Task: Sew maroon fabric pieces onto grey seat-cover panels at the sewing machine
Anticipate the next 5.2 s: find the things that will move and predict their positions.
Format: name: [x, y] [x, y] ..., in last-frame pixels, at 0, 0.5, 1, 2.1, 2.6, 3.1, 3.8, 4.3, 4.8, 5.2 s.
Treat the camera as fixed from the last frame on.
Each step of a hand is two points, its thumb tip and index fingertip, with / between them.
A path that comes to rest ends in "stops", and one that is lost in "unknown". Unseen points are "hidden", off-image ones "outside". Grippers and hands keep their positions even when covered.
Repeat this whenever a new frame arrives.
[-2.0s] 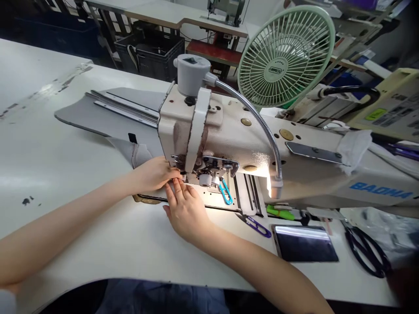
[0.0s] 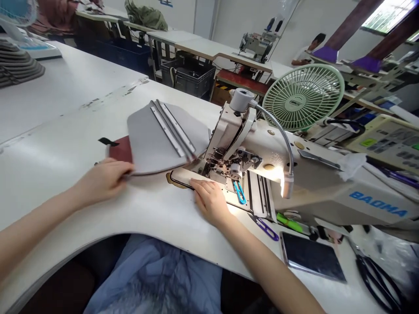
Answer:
grey seat cover with maroon side panels: [160, 140] [116, 162] [130, 180] [151, 175] [147, 176] [146, 175] [148, 175] [148, 177] [153, 174] [155, 174]
long white plastic strip with black edge: hidden hidden hidden hidden hidden hidden [261, 212] [303, 312] [178, 243] [182, 239]
right hand: [197, 192]/[189, 183] [183, 185]/[181, 184] [195, 193]/[189, 188] [254, 186]/[257, 183] [249, 183]/[255, 186] [253, 182]/[256, 180] [267, 204]/[262, 213] [255, 255]/[240, 246] [194, 206]/[191, 197] [195, 205]/[192, 198]

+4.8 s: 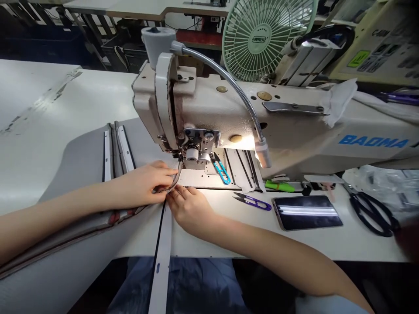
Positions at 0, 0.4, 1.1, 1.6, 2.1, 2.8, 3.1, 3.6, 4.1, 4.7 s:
grey seat cover with maroon side panels: [98, 192] [102, 190] [99, 194] [102, 191] [102, 194] [104, 192] [104, 193] [105, 191] [107, 191] [108, 183]
long white plastic strip with black edge: [162, 253] [165, 246] [165, 248] [167, 244] [167, 247] [170, 249] [168, 247] [166, 230] [170, 211] [170, 214]
left hand: [165, 191]/[156, 194] [168, 190]/[161, 198] [169, 191]/[160, 197] [171, 184]/[165, 190] [171, 186]/[164, 192] [158, 181]/[172, 178] [166, 184]/[176, 179] [175, 178]/[173, 180] [178, 175]/[176, 176] [176, 180]/[176, 178]
right hand: [172, 206]/[168, 196] [173, 203]/[170, 196] [175, 202]/[173, 200] [176, 195]/[174, 189] [175, 200]/[173, 192] [176, 200]/[172, 191] [177, 195]/[174, 190] [177, 194]/[174, 189] [178, 191]/[176, 186] [176, 201]/[173, 196]

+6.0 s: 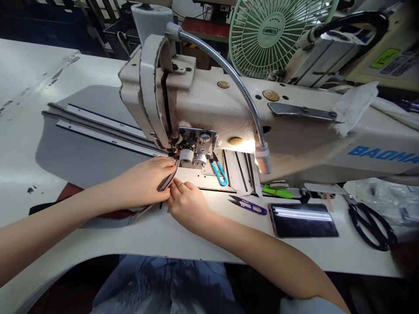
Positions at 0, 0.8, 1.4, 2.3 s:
grey seat cover with maroon side panels: [101, 157] [106, 142] [105, 120] [109, 100]
left hand: [168, 186]/[174, 177] [161, 184]/[173, 177] [161, 173]/[172, 173] [166, 163]/[175, 163]
right hand: [170, 195]/[171, 191] [173, 190]/[172, 193] [180, 180]/[178, 181] [180, 176]/[173, 170]

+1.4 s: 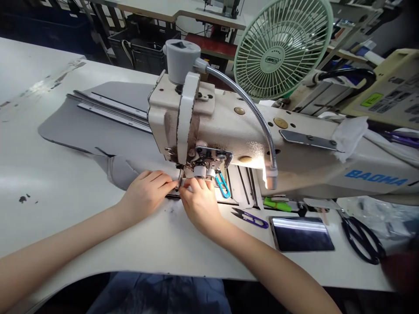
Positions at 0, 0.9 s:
grey seat cover with maroon side panels: [115, 131] [119, 111]
left hand: [167, 185]/[176, 184] [171, 175]/[179, 174]
right hand: [184, 191]/[181, 192] [184, 188]/[177, 182]

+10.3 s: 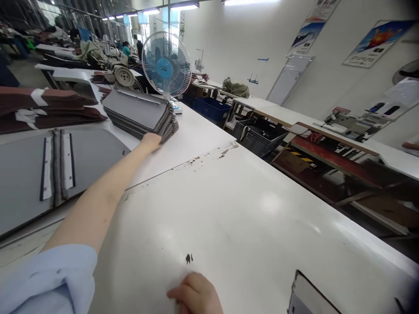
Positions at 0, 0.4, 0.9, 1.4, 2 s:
stack of folded grey panels: [139, 115] [157, 131] [161, 156] stops
flat grey seat-cover panel with two white strips: [56, 167] [56, 167] [56, 167] [39, 170] [53, 159]
left hand: [162, 145]/[159, 141] [178, 171]/[175, 167] [163, 212]/[155, 206] [74, 207]/[67, 178] [87, 194]/[85, 169]

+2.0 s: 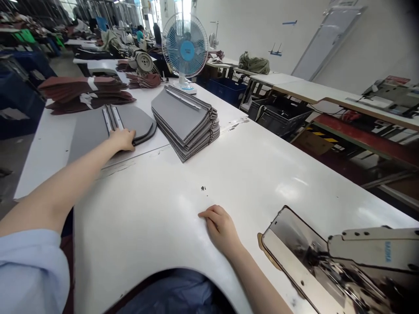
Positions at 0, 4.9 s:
flat grey seat-cover panel with two white strips: [111, 129] [183, 198]
left hand: [136, 149]/[133, 134] [233, 196]/[232, 187]

